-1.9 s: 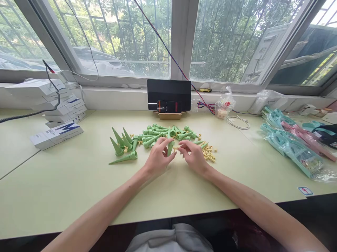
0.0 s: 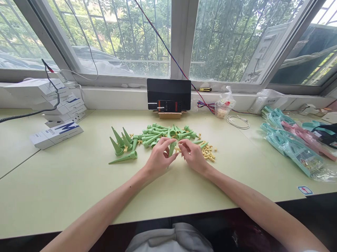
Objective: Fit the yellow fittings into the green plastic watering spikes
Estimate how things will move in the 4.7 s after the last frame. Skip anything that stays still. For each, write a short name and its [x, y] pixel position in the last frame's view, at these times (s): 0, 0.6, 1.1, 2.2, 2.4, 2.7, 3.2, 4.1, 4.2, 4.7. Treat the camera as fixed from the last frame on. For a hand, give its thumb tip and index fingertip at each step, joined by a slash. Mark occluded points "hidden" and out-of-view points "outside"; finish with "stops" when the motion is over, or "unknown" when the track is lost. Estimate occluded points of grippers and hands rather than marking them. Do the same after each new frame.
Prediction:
right hand: [180, 145]/[178, 146] [179, 147]/[177, 147] [179, 146]/[180, 152] [178, 147]/[179, 153] [178, 147]/[181, 152] [179, 145]/[185, 155] [178, 146]/[182, 153] [179, 146]/[181, 152] [179, 145]/[182, 153] [176, 150]/[181, 156]

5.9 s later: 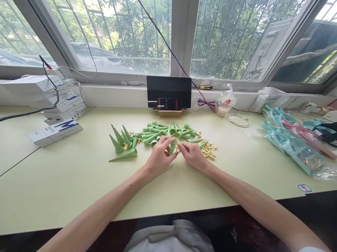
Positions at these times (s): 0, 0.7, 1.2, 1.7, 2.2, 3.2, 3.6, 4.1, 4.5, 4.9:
right hand: [178, 145]/[185, 154] [178, 145]/[183, 158] [176, 148]/[178, 146] [178, 148]/[177, 143] [180, 147]/[178, 144] [179, 148]/[178, 144] [179, 148]/[179, 148] stops

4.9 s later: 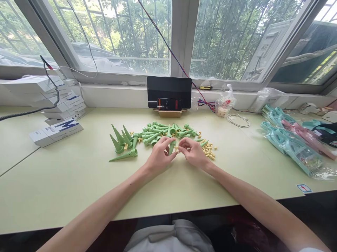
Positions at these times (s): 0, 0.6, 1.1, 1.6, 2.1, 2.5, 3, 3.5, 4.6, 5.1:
green plastic watering spike: [172, 147] [176, 145] [175, 145] [173, 144] [172, 143] [169, 141] [168, 141] [167, 141] [136, 134] [136, 135]
small yellow fitting: [176, 147] [180, 144] [181, 145] [179, 145] [177, 144] [173, 142] [172, 141] [172, 141] hidden hidden
left hand: [178, 151]/[178, 141] [175, 144]/[177, 137] [178, 151]/[177, 150] [176, 149]/[176, 147] [175, 148]/[171, 152] [172, 144]/[167, 150] [173, 144]/[166, 150] [173, 144]/[164, 151] [140, 133]/[135, 139] [139, 137]/[136, 141]
right hand: [179, 147]/[179, 147] [184, 140]/[184, 143] [182, 141]/[183, 145] [181, 142]/[182, 145] [181, 143]/[188, 151] [176, 149]/[190, 156] stops

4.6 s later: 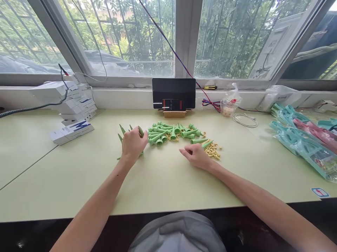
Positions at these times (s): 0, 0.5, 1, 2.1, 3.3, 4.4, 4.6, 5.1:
green plastic watering spike: [141, 133] [141, 134] [143, 136] [145, 139] stops
green plastic watering spike: hidden hidden hidden [162, 138] [160, 140] [171, 138] [172, 138] [175, 147]
left hand: [146, 132]/[141, 138] [145, 136]/[142, 140] [146, 138]/[144, 142] [160, 140]/[161, 136] [163, 141]/[162, 137] [172, 138]/[173, 140] [175, 142]/[174, 145] [179, 149]/[180, 149]

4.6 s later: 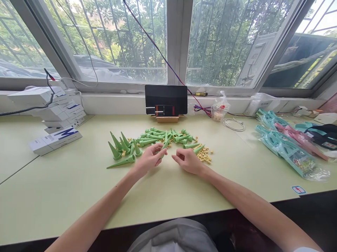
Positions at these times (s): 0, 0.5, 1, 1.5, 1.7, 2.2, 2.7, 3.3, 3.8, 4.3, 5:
green plastic watering spike: [165, 145] [168, 154] [165, 153] stops
left hand: [168, 149]/[167, 151] [173, 156]/[173, 155] [171, 153]/[170, 156] [168, 155]/[165, 157] [168, 155]/[165, 156] [167, 151]/[162, 156] [174, 164]/[169, 171] [174, 164]/[168, 171] [174, 164]/[169, 171] stops
right hand: [173, 156]/[182, 161] [174, 156]/[182, 161] [174, 154]/[177, 159] [174, 156]/[175, 159] [174, 157]/[175, 160] [175, 154]/[176, 159] [192, 146]/[199, 150] [196, 144]/[203, 150] [199, 148]/[196, 150] [202, 152]/[199, 152] [196, 146]/[198, 148]

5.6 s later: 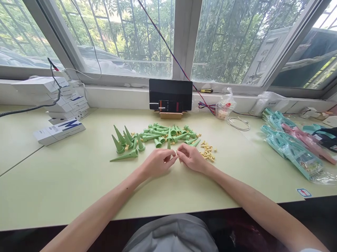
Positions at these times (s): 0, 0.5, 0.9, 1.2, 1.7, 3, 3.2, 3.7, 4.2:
left hand: [176, 157]/[171, 163] [173, 154]/[171, 160] [174, 155]/[169, 161] [173, 152]/[164, 160] [161, 139]/[160, 146] [169, 150]/[166, 153] [170, 146]/[164, 150] [174, 146]/[166, 152] [174, 146]/[167, 153]
right hand: [177, 152]/[179, 156] [176, 155]/[174, 150] [177, 156]/[173, 156] [177, 156]/[173, 157] [177, 154]/[175, 156] [179, 150]/[180, 152] [179, 150]/[179, 153] [177, 150]/[176, 152] [177, 151]/[176, 152]

